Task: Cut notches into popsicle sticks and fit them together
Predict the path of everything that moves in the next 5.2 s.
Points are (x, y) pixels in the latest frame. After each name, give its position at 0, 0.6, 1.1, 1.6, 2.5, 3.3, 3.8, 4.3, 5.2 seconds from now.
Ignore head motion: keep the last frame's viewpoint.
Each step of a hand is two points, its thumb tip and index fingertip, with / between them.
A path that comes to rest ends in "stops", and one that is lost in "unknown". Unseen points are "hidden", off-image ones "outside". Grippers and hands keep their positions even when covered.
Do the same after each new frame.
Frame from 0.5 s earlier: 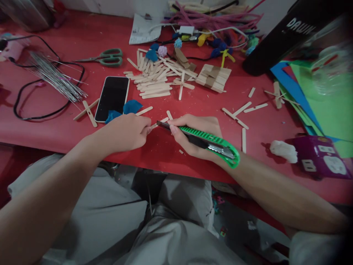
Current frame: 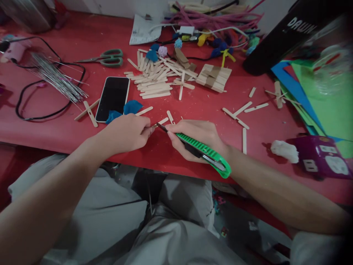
right hand: (174, 137)/(170, 140) (176, 138)/(172, 140) (175, 134)/(170, 134) (174, 133)/(169, 135) (173, 139)/(170, 141) (174, 134)/(169, 135) (174, 137)/(168, 139) (173, 139)/(170, 143) (173, 132)/(170, 132)

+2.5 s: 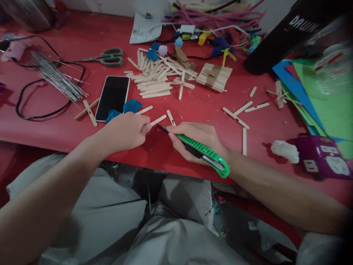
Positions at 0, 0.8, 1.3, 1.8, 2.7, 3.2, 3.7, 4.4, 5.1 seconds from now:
right hand: (172, 138)/(169, 140) (173, 133)/(168, 134) (172, 137)/(167, 139) (172, 138)/(169, 142) (172, 131)/(169, 131) unknown

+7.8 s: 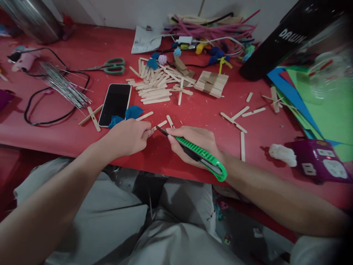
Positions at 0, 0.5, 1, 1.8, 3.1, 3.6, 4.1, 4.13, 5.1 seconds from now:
green utility knife: (194, 151) (196, 151) (193, 150) (194, 150) (194, 148) (198, 145) (199, 144) (199, 144) (198, 134)
left hand: (147, 132)/(142, 138) (147, 133)/(142, 138) (147, 133)/(143, 139) (148, 132)/(142, 139) (148, 133)/(144, 139) (151, 121)/(141, 132) (150, 111)/(137, 125) (150, 111)/(137, 124) (151, 115)/(141, 125)
right hand: (173, 138)/(167, 137) (172, 138)/(168, 138) (173, 138)/(168, 137) (173, 138)/(168, 137) (173, 137)/(167, 136) (174, 135)/(170, 132) (173, 135)/(169, 130) (173, 135)/(169, 130) (168, 129)/(165, 128)

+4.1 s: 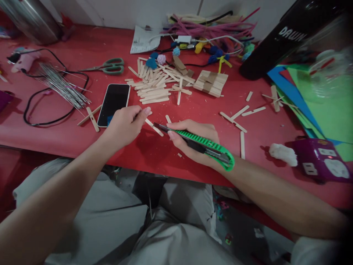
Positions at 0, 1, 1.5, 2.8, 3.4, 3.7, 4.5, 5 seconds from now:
green utility knife: (197, 144) (197, 134) (194, 135) (196, 135) (193, 141) (191, 138) (199, 136) (205, 133)
left hand: (149, 111)/(136, 124) (150, 114)/(140, 125) (151, 115)/(141, 126) (150, 116)/(140, 126) (150, 115)/(140, 126) (150, 115)/(140, 126) (149, 116)/(144, 125) (151, 116)/(146, 129)
right hand: (172, 135)/(167, 130) (167, 129)/(163, 128) (164, 130)/(162, 130) (169, 130)/(164, 128) (167, 134)/(161, 135) (166, 133)/(160, 134) (172, 129)/(166, 128) (177, 123)/(172, 122)

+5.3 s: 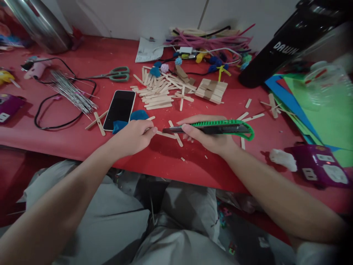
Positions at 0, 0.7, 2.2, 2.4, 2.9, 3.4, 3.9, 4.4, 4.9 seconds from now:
green utility knife: (210, 129) (216, 129) (201, 140) (201, 140) (207, 139) (194, 137) (185, 131) stops
wooden popsicle stick: (165, 135) (165, 131) (161, 133) (161, 133) (159, 132) (142, 124) (137, 126) (97, 60) (109, 57)
crumpled white tissue: hidden hidden hidden hidden hidden hidden hidden (93, 105) (102, 103)
left hand: (156, 130)/(148, 140) (154, 132)/(150, 138) (149, 134)/(146, 143) (149, 134)/(145, 143) (149, 132)/(143, 142) (141, 109)/(134, 124) (139, 100)/(135, 117) (84, 68)/(94, 92) (94, 64)/(104, 89)
right hand: (181, 127)/(178, 126) (187, 118)/(184, 124) (174, 133)/(172, 133) (173, 133)/(171, 133) (181, 129)/(178, 127) (185, 123)/(173, 121) (184, 119)/(175, 119) unknown

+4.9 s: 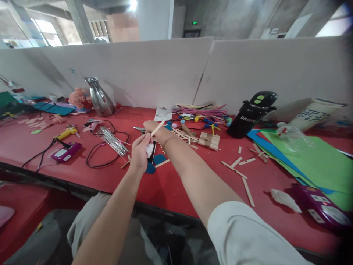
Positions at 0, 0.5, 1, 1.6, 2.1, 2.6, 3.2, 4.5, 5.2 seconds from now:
wooden popsicle stick: (157, 129) (160, 129) (173, 133) (178, 139) (178, 139) (178, 139) (178, 139) (176, 143) (172, 144)
green-handled scissors: (142, 130) (183, 138) (193, 165) (193, 169) (192, 169) (193, 169) (193, 170) (193, 172) (194, 174)
crumpled white tissue: (149, 149) (154, 150) (164, 155) hidden hidden hidden hidden hidden hidden
left hand: (151, 132)/(151, 142) (153, 133)/(155, 143) (162, 140)/(164, 149) (167, 146)/(168, 156) (167, 146)/(168, 156) (168, 146)/(169, 156) (168, 146)/(168, 157) (170, 149)/(170, 161) (171, 150)/(170, 163)
right hand: (142, 132)/(144, 129) (185, 145)/(183, 143) (191, 177)/(198, 172) (188, 180)/(198, 177) (187, 180)/(198, 177) (187, 180)/(199, 177) (188, 178)/(199, 179) (186, 182)/(201, 179) (187, 184)/(198, 182)

